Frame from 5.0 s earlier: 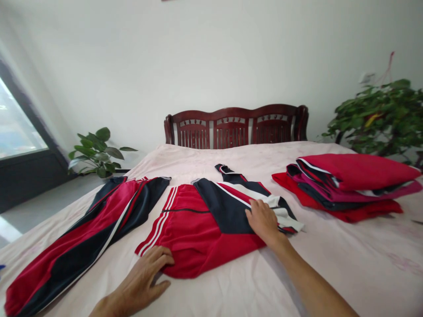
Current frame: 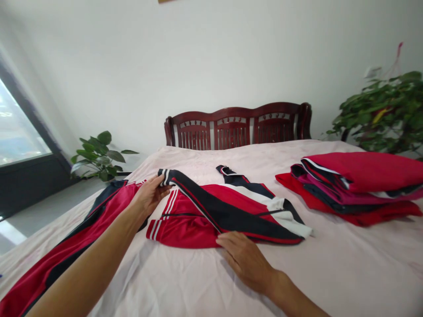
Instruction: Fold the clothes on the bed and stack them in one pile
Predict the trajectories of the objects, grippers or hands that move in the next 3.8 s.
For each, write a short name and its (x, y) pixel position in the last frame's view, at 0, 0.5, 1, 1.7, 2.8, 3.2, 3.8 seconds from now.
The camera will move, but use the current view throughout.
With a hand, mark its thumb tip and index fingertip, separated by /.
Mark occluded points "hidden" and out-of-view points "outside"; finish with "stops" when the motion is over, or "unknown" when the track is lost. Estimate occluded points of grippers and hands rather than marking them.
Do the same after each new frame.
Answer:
red and navy track jacket: (221, 216) (216, 214) (224, 218) (223, 220) (219, 213) (221, 214) (213, 235)
left hand: (166, 176)/(165, 176) (185, 139)/(186, 139) (161, 197)/(161, 196) (162, 224)/(158, 222) (161, 221)/(154, 220) (166, 224)/(161, 221) (137, 246)/(131, 229)
right hand: (225, 249)/(217, 242) (220, 230)/(215, 224) (239, 259)/(233, 251) (258, 228)/(256, 225) (257, 207)/(258, 213) (265, 220)/(267, 218) (273, 241)/(274, 241)

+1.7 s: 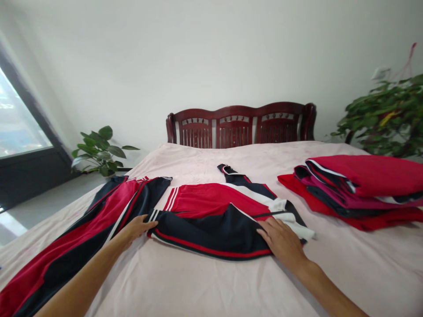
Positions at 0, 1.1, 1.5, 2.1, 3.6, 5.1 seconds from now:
red and navy track jacket: (225, 220) (220, 213) (222, 214) (214, 235) (215, 231) (216, 237)
left hand: (163, 222)/(158, 220) (161, 219)/(154, 218) (166, 222)/(161, 219) (137, 244)/(131, 226) (198, 232)/(205, 230) (200, 217)/(204, 210)
right hand: (259, 229)/(258, 226) (259, 208)/(260, 214) (267, 221)/(269, 219) (275, 243)/(276, 243) (241, 211)/(238, 213) (259, 201)/(251, 199)

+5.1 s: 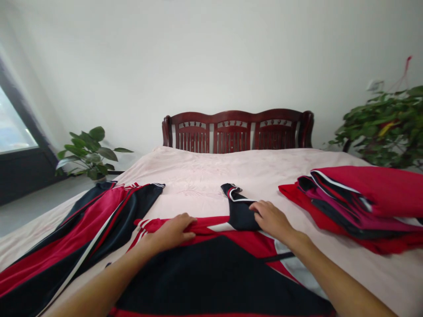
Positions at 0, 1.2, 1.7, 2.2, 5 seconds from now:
left hand: (193, 235)/(197, 226) (175, 206)/(179, 206) (175, 241)/(195, 232) (158, 209)/(156, 216) (152, 218)/(146, 222)
right hand: (260, 216)/(251, 212) (238, 220)/(224, 218) (264, 228)/(249, 215) (258, 210)/(261, 216) (273, 216)/(261, 214)

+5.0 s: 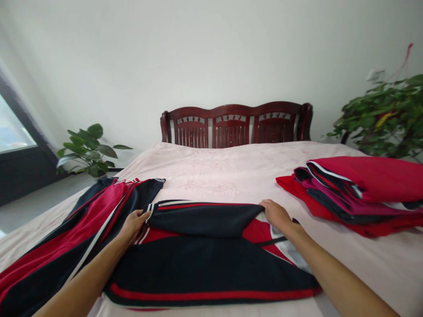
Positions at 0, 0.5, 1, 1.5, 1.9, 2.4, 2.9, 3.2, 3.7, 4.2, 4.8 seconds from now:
red and navy track jacket: (211, 248) (212, 251) (212, 252) (205, 251) (218, 250) (246, 254) (245, 255) (245, 255) (246, 254) (207, 257) (238, 249)
left hand: (154, 210)/(149, 215) (149, 217)/(143, 221) (152, 223)/(143, 227) (146, 228)/(144, 227) (149, 219)/(148, 216) (219, 204)/(214, 205) (210, 235)/(214, 221) (229, 263)/(228, 234) (205, 238)/(204, 231) (190, 210)/(193, 202) (282, 299)/(269, 256)
right hand: (269, 206)/(259, 205) (222, 233)/(221, 218) (184, 241)/(186, 222) (187, 240)/(187, 225) (155, 228)/(161, 218) (223, 201)/(202, 205) (233, 229)/(223, 213) (235, 214)/(233, 197) (224, 229)/(229, 214) (204, 219)/(196, 211) (248, 219)/(250, 207)

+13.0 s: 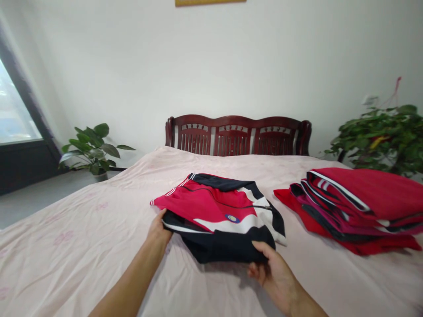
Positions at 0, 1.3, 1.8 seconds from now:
red and navy track jacket with badge: (218, 216) (216, 250) (218, 246)
left hand: (168, 206)/(167, 203) (117, 258)/(113, 261) (182, 190)/(177, 187)
right hand: (247, 240)/(247, 247) (328, 274)/(308, 266) (247, 271)/(236, 252)

